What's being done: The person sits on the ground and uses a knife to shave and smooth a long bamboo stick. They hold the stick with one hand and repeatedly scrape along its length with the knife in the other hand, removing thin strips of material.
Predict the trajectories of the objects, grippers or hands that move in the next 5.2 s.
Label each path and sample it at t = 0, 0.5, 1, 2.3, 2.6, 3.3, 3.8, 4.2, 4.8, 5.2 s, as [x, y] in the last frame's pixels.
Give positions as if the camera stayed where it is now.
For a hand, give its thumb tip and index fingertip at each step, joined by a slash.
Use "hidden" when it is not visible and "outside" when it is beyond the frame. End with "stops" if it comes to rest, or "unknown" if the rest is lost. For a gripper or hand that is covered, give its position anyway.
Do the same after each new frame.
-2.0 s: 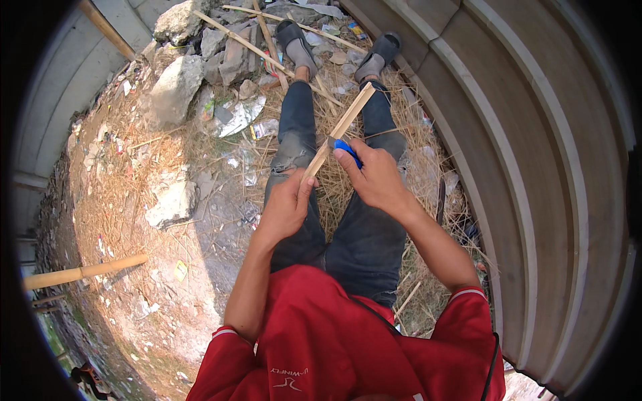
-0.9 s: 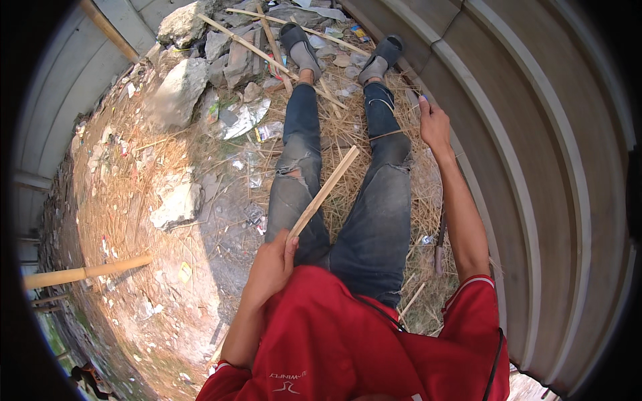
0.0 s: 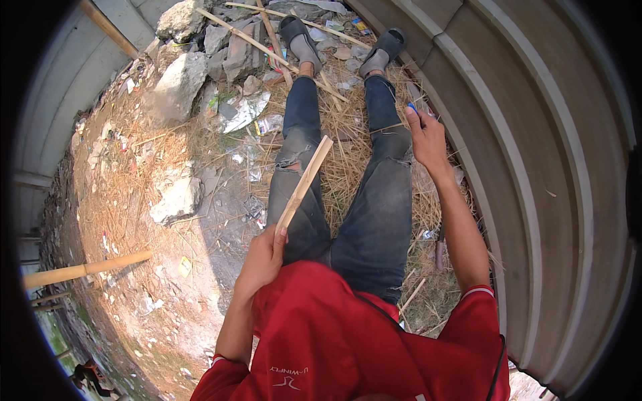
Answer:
long flat bamboo stick: [298, 195] [310, 194] [314, 175] [289, 202] [294, 189] [312, 183] [311, 185] [310, 187] [306, 181] [305, 188]
blue utility knife: [413, 109] [365, 121] [323, 183] [395, 114] [371, 126] [351, 165] [328, 181] [352, 151] [320, 181] [389, 124]
left hand: [284, 228]/[284, 242] [297, 222]/[293, 237] [296, 211]/[294, 202] [274, 226]/[274, 213] [282, 216]/[280, 202] [302, 201]/[302, 194] [304, 199]/[300, 196] [301, 205]/[298, 204] [297, 200]/[296, 207] [300, 204]/[300, 215]
right hand: [405, 110]/[410, 124] [363, 125]/[371, 135] [318, 182]/[330, 181] [388, 110]/[396, 119] [363, 130]/[377, 132] [341, 164]/[349, 169] [322, 180]/[331, 184] [354, 145]/[359, 152] [315, 180]/[325, 182] [376, 124]/[382, 132]

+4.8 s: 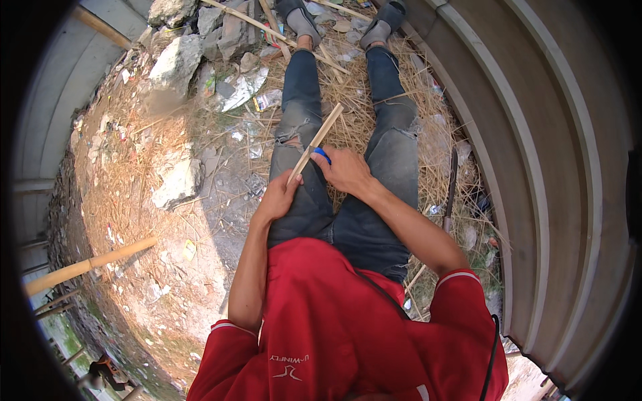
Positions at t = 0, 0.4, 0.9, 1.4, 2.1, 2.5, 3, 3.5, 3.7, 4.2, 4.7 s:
long flat bamboo stick: [307, 155] [306, 162] [303, 164] [312, 164] [310, 170] [307, 165] [308, 167] [300, 167] [300, 167] [303, 162] [312, 152]
blue utility knife: [321, 154] [392, 94] [330, 136] [376, 100] [389, 92] [327, 154] [372, 112] [342, 127] [344, 128] [355, 113] [423, 75]
left hand: [299, 176]/[298, 182] [301, 180]/[302, 190] [300, 175]/[302, 188] [306, 178]/[305, 181] [299, 196]/[294, 194] [296, 193]/[291, 191] [297, 192]/[293, 191] [295, 186]/[294, 198] [295, 184]/[297, 198] [291, 183]/[298, 183] [285, 191]/[283, 191]
right hand: [316, 154]/[326, 156] [379, 95]/[385, 103] [324, 135]/[336, 135] [373, 102]/[380, 114] [383, 94]/[390, 107] [330, 146]/[340, 150] [356, 111]/[362, 121] [321, 132]/[325, 128] [323, 132]/[325, 127] [339, 111]/[341, 116] [411, 64]/[402, 73]

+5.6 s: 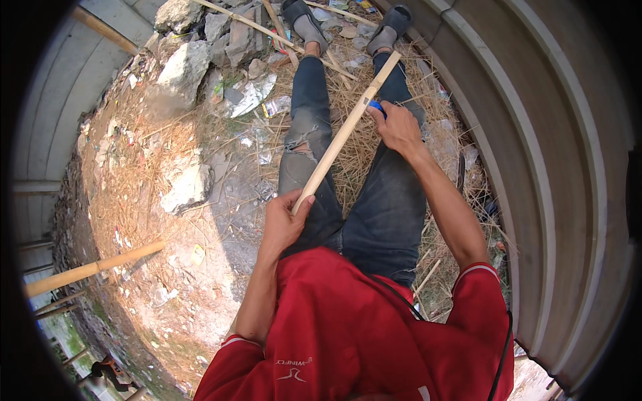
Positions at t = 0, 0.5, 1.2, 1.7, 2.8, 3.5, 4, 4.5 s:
long flat bamboo stick: [333, 150] [332, 149] [334, 153] [298, 163] [312, 146] [325, 121] [328, 123] [315, 137]
blue utility knife: [377, 107] [385, 95] [394, 98] [480, 83] [355, 116] [332, 138] [327, 148] hidden
left hand: [310, 196]/[309, 192] [309, 201]/[310, 200] [304, 209]/[309, 211] [260, 213]/[262, 210] [314, 163]/[328, 155] [303, 180]/[312, 179] [304, 185]/[305, 188] [275, 229]/[281, 238]
right hand: [371, 105]/[381, 109] [380, 95]/[391, 98] [385, 101]/[391, 89] [462, 73]/[465, 74] [332, 104]/[331, 111] [321, 144]/[332, 145] [324, 145]/[336, 142] [473, 85]/[472, 97]

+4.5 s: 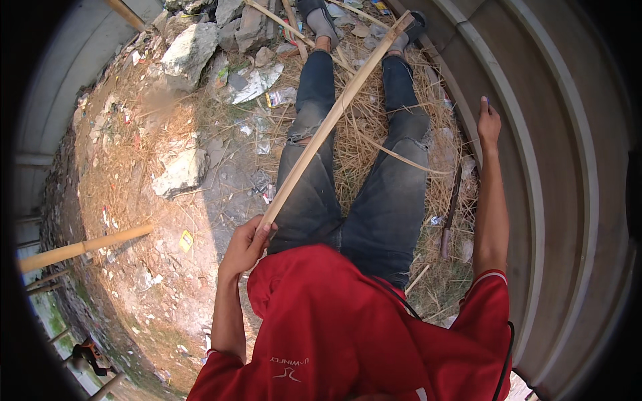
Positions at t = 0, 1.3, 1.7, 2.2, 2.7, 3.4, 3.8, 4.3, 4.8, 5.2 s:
long flat bamboo stick: [323, 131] [362, 164] [355, 165] [343, 176] [340, 173] [339, 177] [336, 171] [344, 166] [342, 168] [338, 167]
blue utility knife: hidden [443, 92] [436, 99] [439, 107] [428, 109] [452, 108] [431, 97] [396, 126] [448, 107] [470, 102]
left hand: [272, 221]/[277, 231] [311, 219]/[306, 228] [303, 221]/[298, 232] [297, 223]/[292, 231] [289, 221]/[283, 228] [287, 222]/[281, 226] [315, 203]/[311, 194] [340, 173]/[338, 167] [327, 184]/[328, 177] [325, 181]/[325, 170]
right hand: [482, 99]/[479, 110] [435, 91]/[443, 100] [428, 97]/[435, 104] [424, 110]/[434, 101] [421, 111]/[422, 97] [441, 94]/[437, 98] [412, 89]/[408, 93] [393, 126]/[392, 116] [433, 94]/[425, 102] [456, 92]/[458, 99]

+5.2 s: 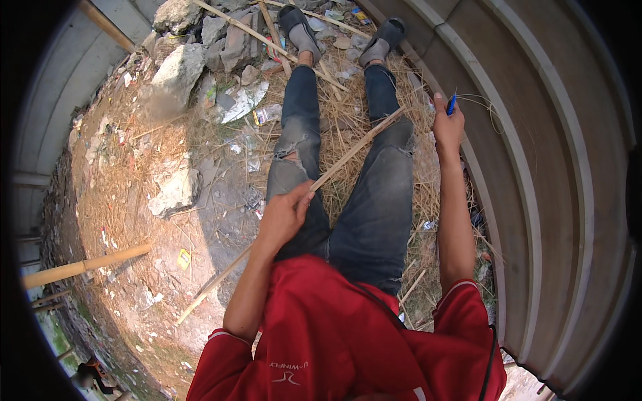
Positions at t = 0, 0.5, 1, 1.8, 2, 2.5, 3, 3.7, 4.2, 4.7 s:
long flat bamboo stick: [323, 179] [322, 171] [320, 175] [303, 185] [303, 175] [310, 173] [320, 170] [330, 135] [333, 164] [326, 169]
blue utility knife: [451, 104] [339, 166] [340, 169] [417, 104] [396, 107] [372, 118] [352, 150] [334, 171] [392, 113] [398, 104]
left hand: [311, 194]/[311, 183] [309, 193]/[307, 180] [299, 206]/[299, 197] [286, 211]/[287, 200] [285, 206]/[285, 196] [291, 204]/[295, 196] [305, 196]/[313, 197] [301, 188]/[303, 196] [296, 219]/[296, 229] [288, 222]/[291, 233]
right hand: [436, 96]/[439, 102] [347, 157]/[358, 159] [341, 163]/[357, 169] [400, 105]/[409, 108] [377, 110]/[385, 107] [349, 121]/[356, 133] [328, 154]/[330, 164] [325, 173]/[338, 180] [382, 111]/[389, 129] [391, 109]/[397, 124]

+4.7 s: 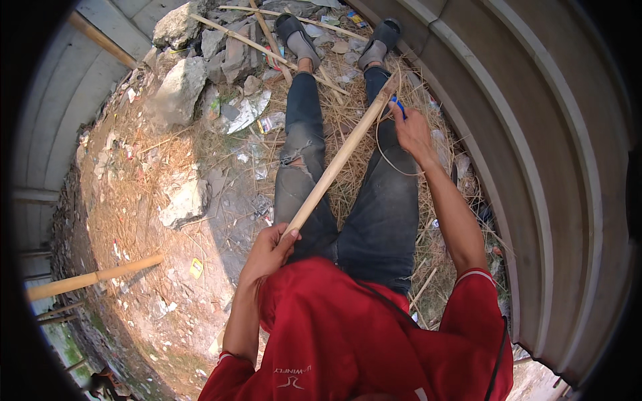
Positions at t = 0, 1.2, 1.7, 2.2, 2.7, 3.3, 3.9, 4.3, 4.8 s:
long flat bamboo stick: [331, 172] [337, 153] [330, 141] [334, 153] [335, 162] [341, 161] [335, 143] [353, 178] [335, 144]
blue utility knife: [398, 105] [371, 124] [333, 170] [332, 186] [371, 142] [415, 92] [325, 187] [418, 104] [333, 178]
left hand: [297, 226]/[299, 237] [307, 209]/[313, 209] [306, 207]/[303, 194] [305, 220]/[306, 206] [291, 234]/[299, 222] [289, 232]/[297, 219] [295, 212]/[302, 199] [290, 244]/[298, 228] [299, 213]/[305, 200]
right hand: [392, 110]/[399, 125] [348, 128]/[349, 136] [331, 171]/[352, 172] [338, 167]/[359, 170] [428, 92]/[425, 112] [398, 87]/[396, 96] [319, 192]/[338, 189] [411, 102]/[415, 120] [329, 179]/[345, 178]

